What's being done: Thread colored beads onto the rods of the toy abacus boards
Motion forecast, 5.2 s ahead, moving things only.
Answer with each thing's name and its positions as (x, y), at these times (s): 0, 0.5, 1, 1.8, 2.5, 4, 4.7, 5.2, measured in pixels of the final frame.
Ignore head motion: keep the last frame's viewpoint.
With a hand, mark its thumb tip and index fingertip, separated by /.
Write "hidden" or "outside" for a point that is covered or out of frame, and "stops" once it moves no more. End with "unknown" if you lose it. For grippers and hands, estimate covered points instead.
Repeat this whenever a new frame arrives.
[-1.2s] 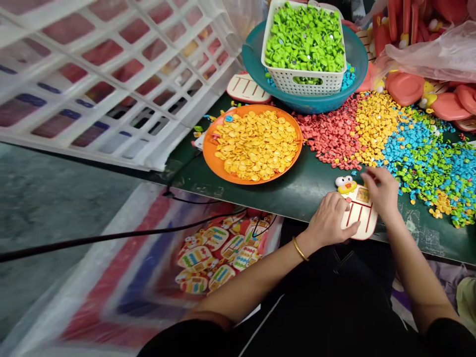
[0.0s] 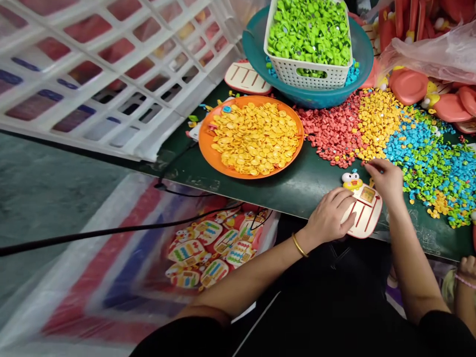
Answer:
right hand: (365, 167)/(364, 168) (378, 200)/(371, 193) (373, 203)/(363, 203) (377, 189)/(370, 184) (367, 204)/(358, 201) (364, 175)/(357, 175) (369, 176)/(361, 173) (376, 190)/(373, 190)

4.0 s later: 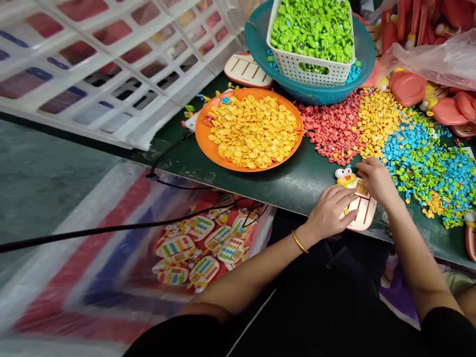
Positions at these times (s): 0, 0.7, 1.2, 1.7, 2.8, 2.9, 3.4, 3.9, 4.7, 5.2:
left hand: (359, 212)/(362, 199) (361, 215)/(356, 204) (360, 214)/(355, 201) (360, 215)/(359, 196) (359, 214)/(353, 200) (359, 215)/(353, 202) (359, 218)/(356, 197) (359, 218)/(371, 208) (363, 221)/(368, 201) (367, 219)/(370, 200)
right hand: (362, 173)/(355, 174) (367, 175)/(358, 172) (373, 189)/(370, 189) (371, 162)/(369, 163) (372, 194)/(364, 189) (373, 194)/(365, 189) (353, 167)/(351, 168) (375, 201)/(368, 198) (376, 196)/(371, 194) (386, 177)/(380, 172)

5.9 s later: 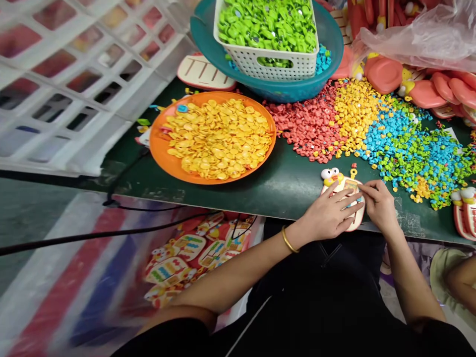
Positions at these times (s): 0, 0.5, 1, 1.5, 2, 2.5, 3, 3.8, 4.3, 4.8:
left hand: (354, 219)/(366, 206) (350, 211)/(354, 195) (353, 212)/(352, 199) (359, 216)/(362, 197) (360, 218)/(357, 191) (363, 221)/(364, 189) (365, 223)/(363, 187) (366, 223)/(362, 191) (367, 220)/(364, 194) (368, 192)/(367, 207)
right hand: (365, 192)/(354, 187) (382, 180)/(377, 178) (362, 184)/(355, 184) (388, 173)/(383, 174) (363, 183)/(357, 183) (376, 169)/(374, 172) (363, 185)/(361, 185) (370, 178)/(368, 177) (397, 193)/(394, 193) (368, 202)/(364, 197)

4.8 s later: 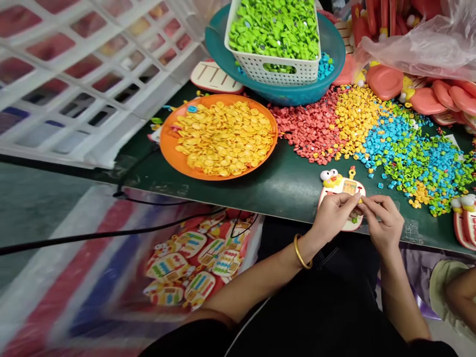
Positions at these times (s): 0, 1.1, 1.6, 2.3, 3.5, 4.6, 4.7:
left hand: (364, 194)/(363, 210) (343, 188)/(344, 180) (368, 200)/(367, 209) (334, 183)/(327, 169) (352, 193)/(354, 194) (233, 248)/(252, 212) (237, 245)/(253, 223)
right hand: (364, 205)/(360, 199) (369, 196)/(370, 193) (367, 209)/(362, 201) (363, 189)/(359, 184) (364, 200)/(357, 191) (403, 126)/(406, 112) (420, 110)/(419, 97)

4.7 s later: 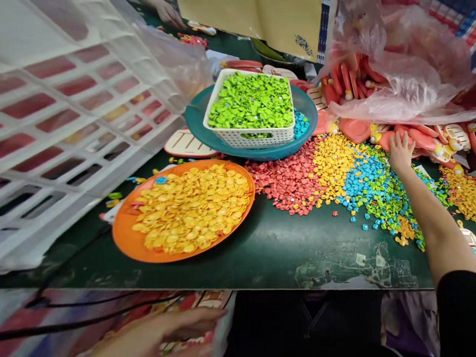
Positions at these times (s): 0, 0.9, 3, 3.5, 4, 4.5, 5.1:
cream duck abacus board: hidden (320, 271) (321, 265) (321, 261) stops
left hand: (209, 350)/(231, 313) (322, 272)/(312, 240) (319, 309)/(325, 278) (324, 273)/(328, 264) (320, 275)/(324, 252) (317, 268)/(314, 253) (319, 267)/(318, 248)
right hand: (394, 149)/(390, 139) (336, 229)/(333, 227) (356, 221)/(350, 216) (340, 249)/(329, 247) (316, 209)/(311, 214) (335, 232)/(330, 235) (332, 223)/(329, 224)

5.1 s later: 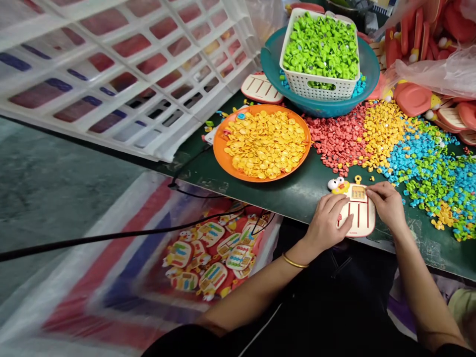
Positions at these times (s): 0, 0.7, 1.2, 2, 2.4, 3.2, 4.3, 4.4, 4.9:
left hand: (352, 216)/(354, 201) (355, 215)/(358, 200) (355, 213)/(353, 206) (355, 213)/(361, 197) (361, 218)/(356, 207) (360, 217)/(357, 208) (360, 216)/(370, 203) (359, 217)/(368, 201) (359, 217)/(359, 203)
right hand: (369, 184)/(364, 185) (371, 183)/(364, 180) (371, 196)/(363, 193) (390, 184)/(390, 184) (383, 189)/(380, 189) (374, 168)/(369, 173) (377, 182)/(373, 181) (375, 184)/(371, 181) (372, 201)/(361, 196)

